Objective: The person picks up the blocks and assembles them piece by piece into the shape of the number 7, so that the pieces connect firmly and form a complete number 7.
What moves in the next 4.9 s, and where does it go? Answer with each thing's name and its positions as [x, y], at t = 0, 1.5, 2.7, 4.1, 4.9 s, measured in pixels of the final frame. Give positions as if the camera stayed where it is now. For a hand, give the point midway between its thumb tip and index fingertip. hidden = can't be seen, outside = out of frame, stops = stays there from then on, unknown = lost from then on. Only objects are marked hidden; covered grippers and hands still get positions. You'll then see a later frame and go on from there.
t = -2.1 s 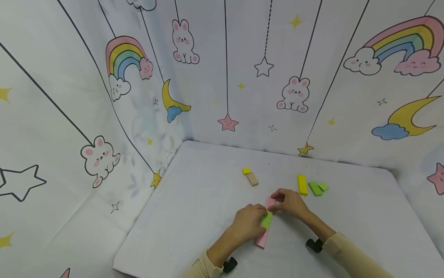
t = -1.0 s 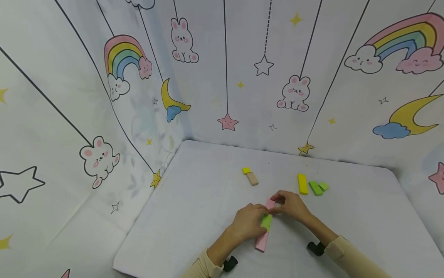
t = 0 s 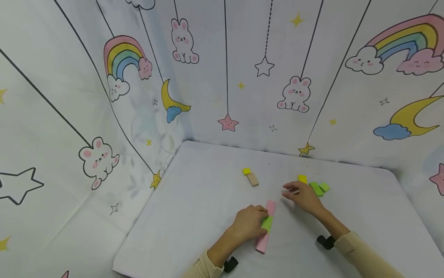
long yellow block: [302, 179] [303, 185] [297, 186] [284, 188] [277, 190]
right hand: [286, 192] [302, 187] [297, 187] [284, 188] [278, 191]

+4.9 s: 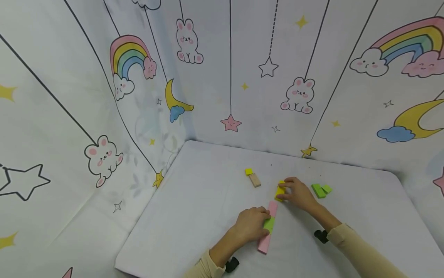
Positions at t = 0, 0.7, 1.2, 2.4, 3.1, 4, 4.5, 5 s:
right hand: [280, 192] [278, 193] [276, 194] [275, 195] [275, 195] [276, 198] stops

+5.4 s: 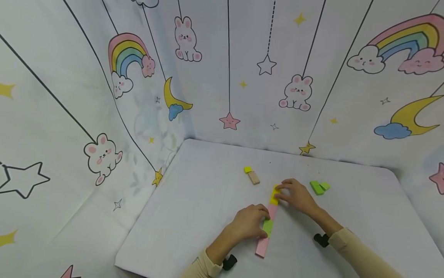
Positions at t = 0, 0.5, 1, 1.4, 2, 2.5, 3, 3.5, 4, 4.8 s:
small light green cube: [325, 185] [325, 185] [324, 185] [324, 185] [323, 184] [322, 183] [320, 182] [317, 180] [315, 178] [307, 177]
right hand: [278, 193] [287, 188] [312, 179] [322, 181] [327, 183] [325, 181] [325, 179] [322, 177] [319, 176] [312, 174]

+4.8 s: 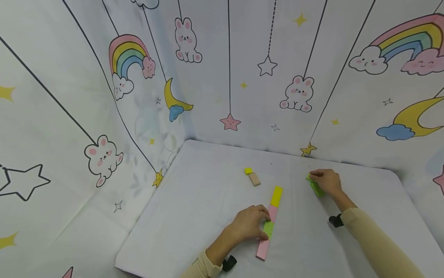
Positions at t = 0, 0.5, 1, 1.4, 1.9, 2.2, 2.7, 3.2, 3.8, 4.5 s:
small light green cube: [309, 178] [305, 178] [299, 179] [294, 180] [288, 182] [284, 182] [281, 183] stops
right hand: [313, 175] [309, 175] [302, 177] [297, 177] [290, 179] [288, 180] [284, 180] stops

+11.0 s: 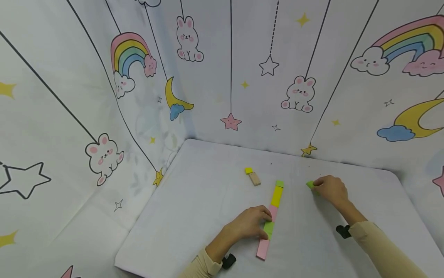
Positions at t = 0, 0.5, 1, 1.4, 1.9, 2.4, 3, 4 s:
long green block: [312, 185] [306, 182] [304, 182] [304, 181] [302, 180] [297, 180] [295, 179] [288, 177]
right hand: [316, 187] [310, 184] [308, 184] [308, 183] [306, 183] [300, 181] [299, 180] [292, 177]

